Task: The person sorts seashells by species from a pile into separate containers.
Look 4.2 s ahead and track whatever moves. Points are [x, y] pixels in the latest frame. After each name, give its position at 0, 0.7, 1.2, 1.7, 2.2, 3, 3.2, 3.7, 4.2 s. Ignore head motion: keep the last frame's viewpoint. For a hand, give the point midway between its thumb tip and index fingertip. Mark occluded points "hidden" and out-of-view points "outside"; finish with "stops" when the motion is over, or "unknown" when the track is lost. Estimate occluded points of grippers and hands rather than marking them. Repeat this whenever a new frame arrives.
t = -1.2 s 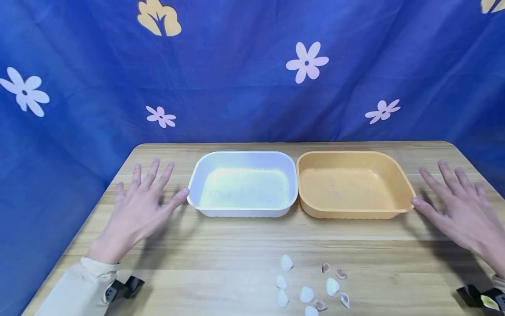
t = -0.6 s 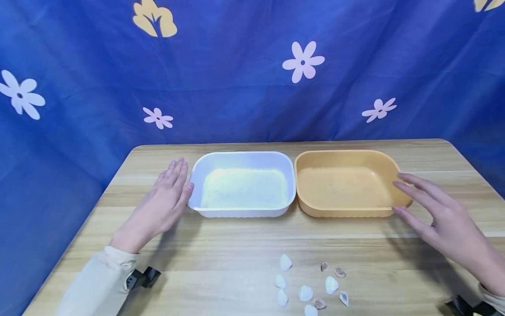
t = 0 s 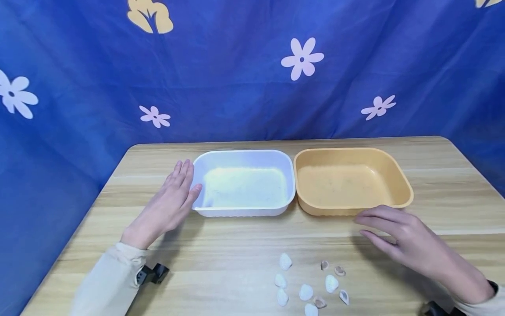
white ribbed seashell: [285, 261] [285, 261] [285, 261] [287, 264] [292, 264] [279, 247] [274, 245] [298, 269] [293, 264]
right hand: [347, 230] [297, 255] [276, 265] [274, 265] [281, 266] [265, 247] [263, 243] [266, 260] [278, 268]

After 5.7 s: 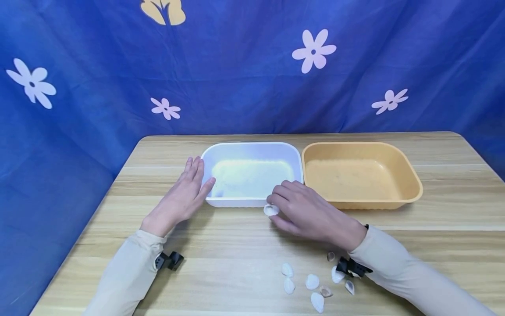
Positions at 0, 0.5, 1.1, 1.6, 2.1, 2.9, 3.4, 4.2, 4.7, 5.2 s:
white ribbed seashell: [271, 210] [267, 191] [260, 182] [256, 192] stops
white ribbed seashell: [312, 282] [312, 282] [312, 282] [312, 282] [312, 282] [312, 282] [312, 282] [307, 279] [303, 280] [298, 266]
right hand: [257, 209] [252, 191] [250, 185] [249, 184] [252, 180] [287, 252] [302, 276] [297, 280] [290, 285] [285, 269]

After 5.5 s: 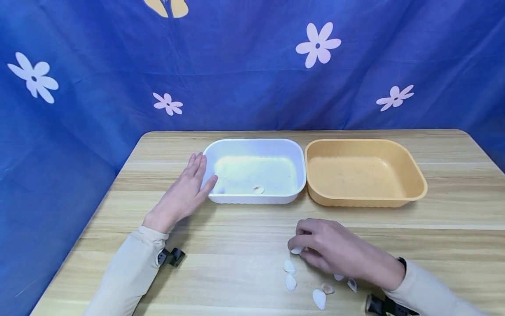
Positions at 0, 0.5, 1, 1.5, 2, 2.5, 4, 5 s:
white ribbed seashell: [297, 250] [285, 222] [274, 193] [267, 174] [270, 170] [270, 167] stops
right hand: [284, 253] [272, 223] [258, 194] [253, 176] [256, 171] [256, 168] [285, 224] [328, 278]

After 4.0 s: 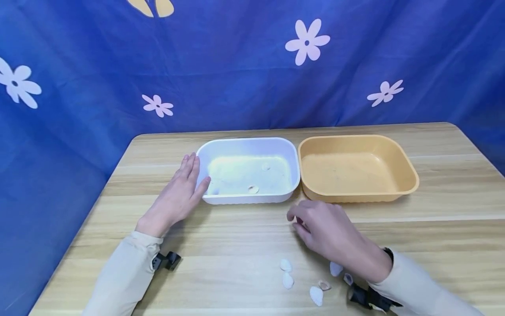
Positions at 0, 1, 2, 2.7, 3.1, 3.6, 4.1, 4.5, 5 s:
white ribbed seashell: [336, 269] [336, 269] [336, 269] [327, 257] [317, 247] [303, 240] [289, 226] [279, 215] [267, 197]
right hand: [279, 224] [323, 276] [322, 274] [310, 260] [300, 249] [289, 242] [273, 228] [263, 216] [253, 198]

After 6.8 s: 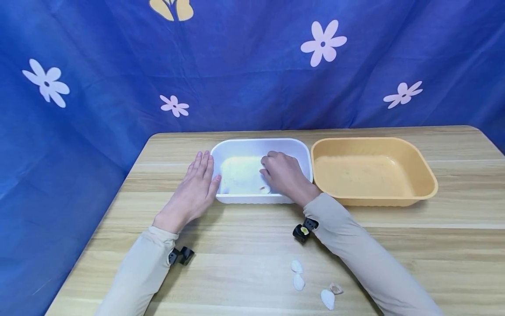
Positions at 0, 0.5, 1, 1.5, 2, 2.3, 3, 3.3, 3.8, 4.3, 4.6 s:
white ribbed seashell: [327, 298] [327, 298] [327, 298] [327, 298] [327, 298] [328, 300] [317, 291] [310, 281] [301, 248] [294, 225] [289, 215]
right hand: [252, 171] [253, 159] [272, 198] [309, 264] [313, 304] [315, 299] [303, 292] [296, 284] [285, 247] [280, 226] [276, 216]

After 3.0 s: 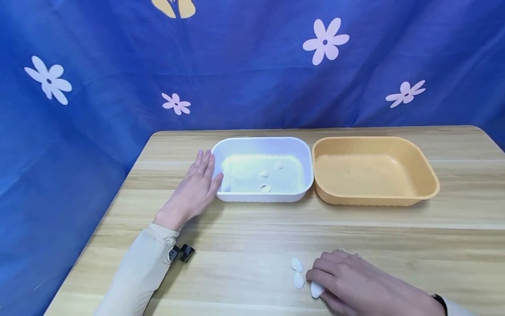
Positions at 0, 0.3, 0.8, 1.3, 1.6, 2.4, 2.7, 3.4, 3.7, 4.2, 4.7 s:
white ribbed seashell: [316, 290] [310, 279] [301, 246] [294, 224] [290, 214] [277, 193] [271, 185] [271, 174] [273, 173] hidden hidden
right hand: [302, 290] [296, 282] [285, 246] [280, 225] [276, 215] [265, 194] [259, 187] [259, 175] [263, 178] [263, 172] [260, 170]

